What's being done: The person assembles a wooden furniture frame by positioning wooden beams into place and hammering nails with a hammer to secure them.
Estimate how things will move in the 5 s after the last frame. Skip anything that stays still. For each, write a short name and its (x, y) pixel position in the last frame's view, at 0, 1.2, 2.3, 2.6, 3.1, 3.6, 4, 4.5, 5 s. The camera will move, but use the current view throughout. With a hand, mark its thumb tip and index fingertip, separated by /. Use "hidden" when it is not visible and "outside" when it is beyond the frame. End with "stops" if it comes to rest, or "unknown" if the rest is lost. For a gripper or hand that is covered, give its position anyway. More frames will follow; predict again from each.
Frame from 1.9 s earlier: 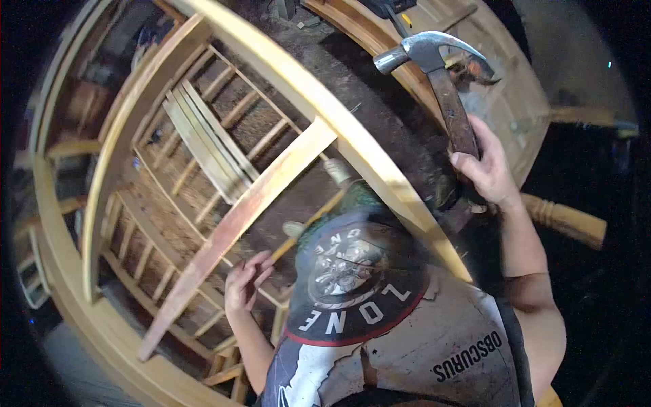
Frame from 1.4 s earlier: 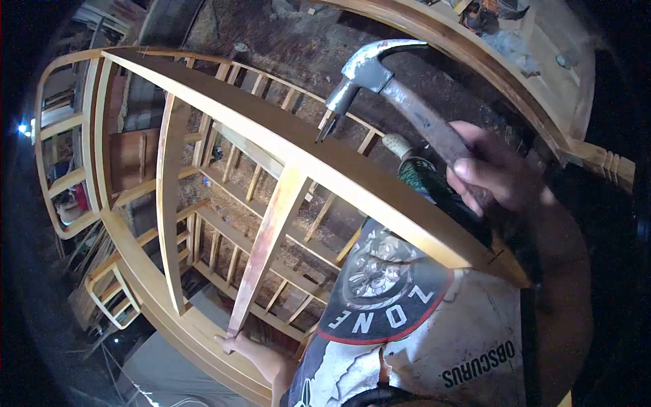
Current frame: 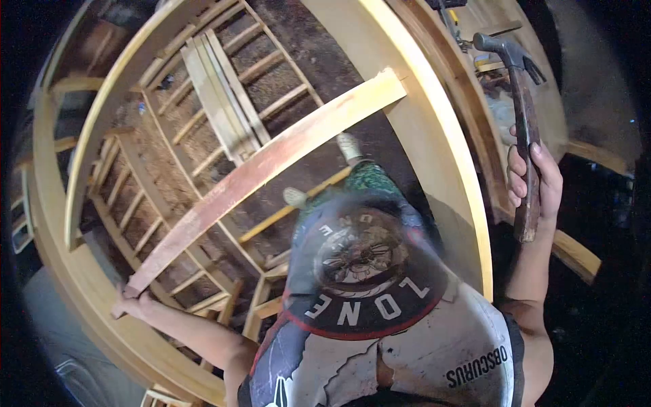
claw hammer with wooden handle: (524, 114) (561, 171) (505, 126) (465, 156) (482, 137) (478, 133) (470, 134) (491, 128) (509, 156)
reddish wooden beam: (252, 175) (181, 198) (171, 214) (162, 220) (153, 222) (156, 220) (152, 220) (147, 227) (147, 230)
left hand: (116, 287)/(117, 282) (111, 274)/(114, 272) (114, 291)/(116, 289) (112, 291)/(114, 288) (113, 292)/(111, 289) (112, 293)/(112, 287) (114, 290)/(111, 285) (117, 292)/(113, 291) (120, 297)/(113, 293)
right hand: (535, 141)/(512, 127) (561, 165)/(545, 152) (511, 171)/(495, 166) (489, 210)/(466, 197) (493, 184)/(475, 173) (488, 155)/(473, 119) (484, 156)/(461, 118) (500, 147)/(485, 122) (515, 131)/(506, 129)

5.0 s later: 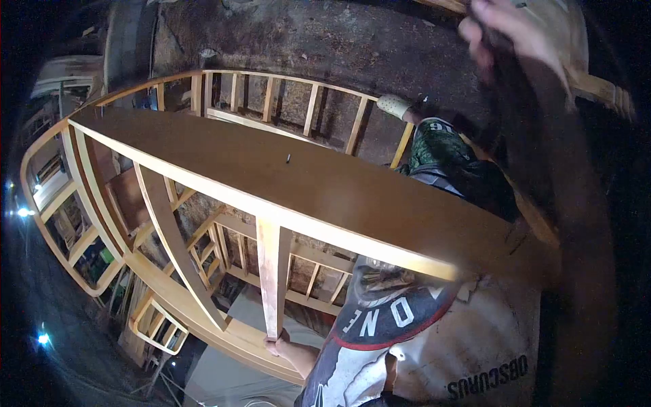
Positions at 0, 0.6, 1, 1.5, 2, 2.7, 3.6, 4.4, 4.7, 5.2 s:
claw hammer with wooden handle: (500, 51) (371, 145) (378, 146) (336, 149) (211, 275) (201, 137) (238, 333) (267, 340) stops
reddish wooden beam: (272, 279) (270, 281) (274, 274) (313, 247) (290, 268) (276, 316) (275, 339) (275, 342) (276, 343) (277, 347)
left hand: (271, 334)/(265, 334) (270, 333)/(263, 334) (271, 334)/(269, 331) (271, 332)/(274, 334) (271, 335)/(270, 331) (270, 344)/(272, 340) (266, 358)/(267, 353) (269, 348)/(269, 348) (269, 349)/(271, 348) (271, 356)/(271, 352)
right hand: (473, 6)/(464, 10) (405, 182)/(370, 127) (406, 192)/(360, 123) (382, 217)/(333, 113) (231, 295)/(155, 233) (184, 153)/(174, 130) (248, 346)/(241, 322) (265, 347)/(277, 334) stops

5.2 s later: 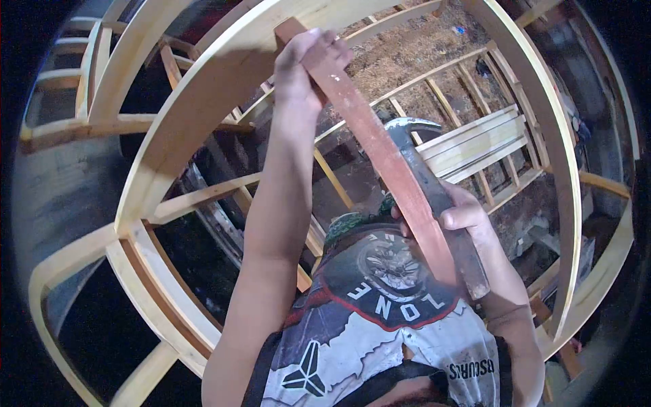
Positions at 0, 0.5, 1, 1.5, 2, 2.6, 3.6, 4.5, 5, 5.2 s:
claw hammer with wooden handle: (433, 191) (433, 188) (436, 190) (432, 190) (438, 188) (436, 186) (576, 136) (564, 141) (576, 125) (584, 134)
reddish wooden beam: (392, 168) (393, 168) (396, 166) (392, 163) (395, 160) (395, 157) (408, 176) (399, 183) (407, 175) (433, 195)
left hand: (314, 31)/(318, 33) (314, 27)/(312, 31) (318, 27)/(315, 28) (318, 27)/(324, 26) (326, 24)/(323, 23) (326, 22)/(325, 22) (330, 31)/(333, 31) (328, 38)/(328, 36) (334, 32)/(335, 32) (360, 30)/(346, 22)
right hand: (447, 221)/(405, 185) (447, 226)/(410, 184) (447, 220)/(407, 188) (444, 220)/(407, 187) (450, 219)/(410, 189) (449, 214)/(409, 187) (566, 107)/(571, 99) (559, 109)/(558, 108) (564, 115)/(567, 113) (572, 126)/(578, 120)

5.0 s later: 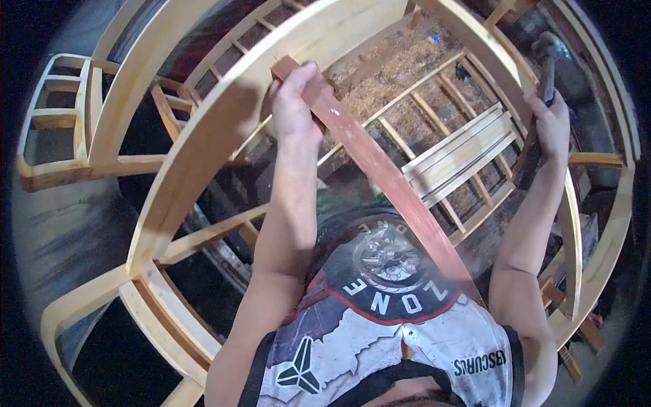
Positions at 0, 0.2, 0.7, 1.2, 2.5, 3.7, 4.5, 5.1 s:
claw hammer with wooden handle: (543, 100) (553, 106) (556, 108) (562, 64) outside (272, 3) outside outside
reddish wooden beam: (392, 183) (416, 196) (401, 174) (388, 166) (363, 170) (348, 159) (340, 159) (362, 166)
left hand: (308, 68)/(309, 67) (328, 63)/(317, 57) (335, 71)/(320, 64) (322, 89)/(314, 68) (296, 93)/(308, 84) (339, 119)/(344, 103) (329, 124)/(341, 117) (347, 115)/(353, 112)
right hand: (530, 94)/(534, 92) (539, 102)/(546, 95) (539, 105)/(548, 102) (553, 71)/(546, 55) outside outside outside outside

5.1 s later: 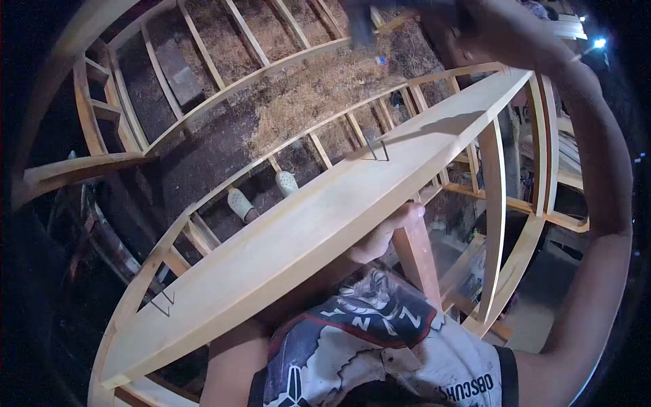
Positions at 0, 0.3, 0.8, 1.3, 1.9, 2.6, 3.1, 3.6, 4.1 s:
claw hammer with wooden handle: (432, 14) (478, 20) (425, 64) (504, 180) (406, 231) (405, 236) (433, 237) (471, 237) (517, 237)
reddish wooden beam: (419, 263) (419, 263) (417, 256) (415, 258) (414, 268) (404, 258) (401, 259) (407, 260) (404, 270)
left hand: (408, 209)/(405, 202) (413, 211)/(411, 200) (403, 196)/(397, 185) (403, 216)/(410, 197) (420, 228)/(412, 223) (408, 209)/(397, 208) (406, 205)/(394, 204) (413, 214)/(404, 215) (386, 236)/(419, 220)
right hand: (470, 36)/(457, 19) (451, 27)/outside (472, 86)/(468, 75) (511, 157)/(507, 152) (373, 209)/(363, 205) (365, 208)/(349, 197) (354, 204)/(339, 198) (369, 206)/(356, 196) (525, 253)/(512, 219)

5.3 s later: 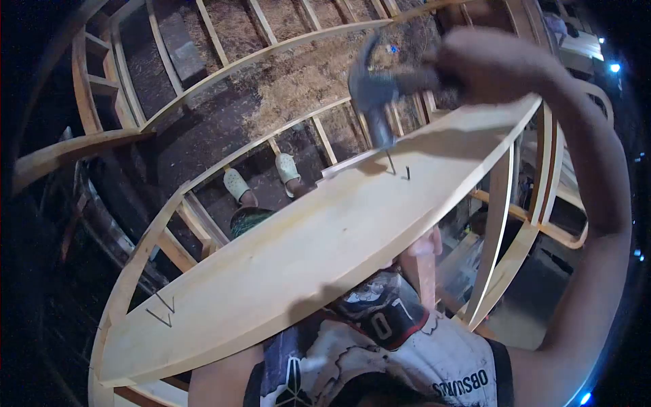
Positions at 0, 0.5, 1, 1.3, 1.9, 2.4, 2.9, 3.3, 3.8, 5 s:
claw hammer with wooden handle: (425, 80) (499, 46) (434, 88) (429, 62) (481, 28) (593, 228) (519, 255) (548, 192) (466, 126) (469, 111)
reddish wooden beam: hidden hidden (422, 277) (419, 276) (414, 275) (422, 279) (419, 287) (421, 281) (433, 300) (434, 298)
right hand: (477, 88)/(474, 77) (462, 51)/(464, 45) (479, 75)/(473, 66) (459, 76)/(450, 68) (464, 30)/(457, 18) (603, 189)/(617, 168) (517, 245)/(526, 236) (531, 203)/(546, 176) (488, 133)/(482, 114) (497, 118)/(480, 98)

